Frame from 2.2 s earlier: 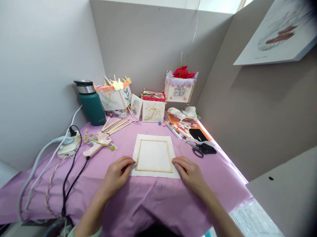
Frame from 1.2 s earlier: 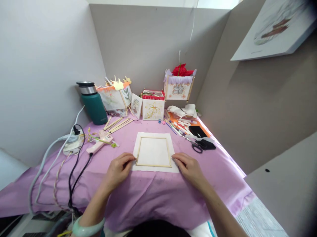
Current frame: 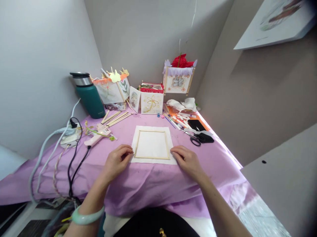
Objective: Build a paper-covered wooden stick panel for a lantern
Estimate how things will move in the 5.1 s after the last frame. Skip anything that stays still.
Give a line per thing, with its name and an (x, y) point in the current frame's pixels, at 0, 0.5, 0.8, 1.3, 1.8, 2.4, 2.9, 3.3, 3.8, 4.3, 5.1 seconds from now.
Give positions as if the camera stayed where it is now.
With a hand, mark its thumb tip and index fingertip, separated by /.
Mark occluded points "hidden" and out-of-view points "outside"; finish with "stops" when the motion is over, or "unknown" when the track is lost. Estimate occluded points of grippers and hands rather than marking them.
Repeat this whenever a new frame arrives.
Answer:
left hand: (132, 153)/(133, 155) (131, 153)/(134, 154) (131, 154)/(134, 154) (131, 152)/(134, 152) (133, 144)/(136, 142) (134, 145)/(137, 143) (134, 145)/(137, 143) (134, 145)/(137, 144) (134, 145)/(137, 144) (134, 145)/(136, 144) (152, 156)/(153, 157)
right hand: (175, 153)/(170, 152) (174, 152)/(170, 152) (174, 153)/(170, 153) (174, 150)/(170, 151) (171, 134)/(168, 135) (166, 137)/(168, 140) stops

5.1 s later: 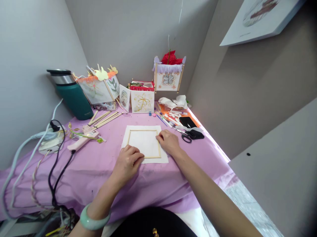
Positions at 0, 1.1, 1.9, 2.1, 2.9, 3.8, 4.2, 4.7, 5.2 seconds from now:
left hand: (143, 156)/(144, 157) (138, 155)/(141, 155) (143, 156)/(144, 157) (143, 156)/(144, 157) (131, 150)/(134, 149) (119, 150)/(123, 148) (120, 150)/(124, 148) (98, 138)/(99, 137) (92, 135)/(89, 138)
right hand: (158, 136)/(159, 138) (161, 143)/(162, 146) (160, 149)/(162, 154) (160, 149)/(162, 153) (159, 145)/(161, 148) (162, 141)/(162, 143) stops

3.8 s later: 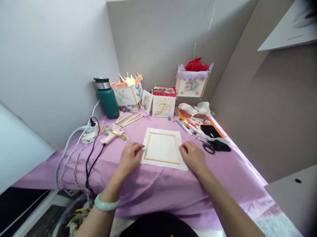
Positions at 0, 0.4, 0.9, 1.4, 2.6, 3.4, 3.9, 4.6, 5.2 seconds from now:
green artificial flower sprig: (114, 134) (114, 134) (112, 131) (117, 131) hidden hidden (106, 126) stops
left hand: (141, 149)/(144, 148) (142, 150)/(145, 148) (123, 136)/(124, 135) (119, 132)/(116, 135) (116, 131)/(112, 131) (118, 129)/(119, 120) (134, 143)/(131, 127) (137, 145)/(130, 129) (115, 136)/(116, 134)

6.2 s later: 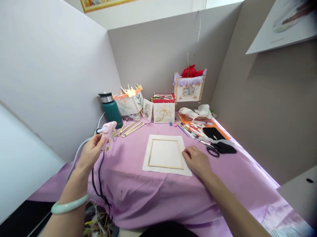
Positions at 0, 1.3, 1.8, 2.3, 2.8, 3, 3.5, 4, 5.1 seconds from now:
pink hot glue gun: (107, 131) (172, 133) (162, 131) stops
left hand: (107, 136)/(107, 136) (151, 144)/(151, 148) (153, 146)/(150, 149) (149, 143)/(149, 147) (151, 142)/(151, 145) stops
right hand: (185, 152)/(185, 154) (171, 136)/(167, 137) (159, 136)/(158, 140) (162, 139)/(159, 142) (162, 139)/(161, 145) (162, 139)/(161, 145) (162, 139)/(162, 147) stops

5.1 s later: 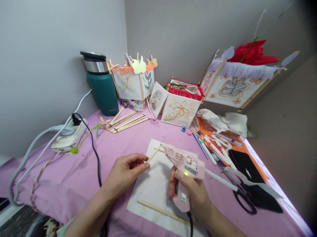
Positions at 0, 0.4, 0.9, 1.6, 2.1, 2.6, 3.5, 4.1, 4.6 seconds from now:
pink hot glue gun: (186, 170) (184, 170) (183, 172) (182, 172) (185, 177) (181, 185) (177, 182) stops
flat wooden stick: (147, 162) (146, 162) (145, 161) (144, 161) (144, 160) (142, 137) stops
left hand: (150, 164)/(149, 162) (149, 163)/(147, 161) (149, 163)/(147, 160) (147, 162)/(147, 159) (149, 150)/(152, 153) (145, 129)/(145, 132) (147, 130)/(146, 134) (145, 129)/(143, 135) (146, 130)/(144, 136)
right hand: (175, 170)/(170, 180) (174, 171)/(170, 182) (173, 172)/(169, 185) (171, 172)/(168, 187) (174, 181)/(168, 189) (169, 190)/(169, 211) (166, 188)/(168, 214) (166, 187)/(169, 212) (166, 188)/(168, 211)

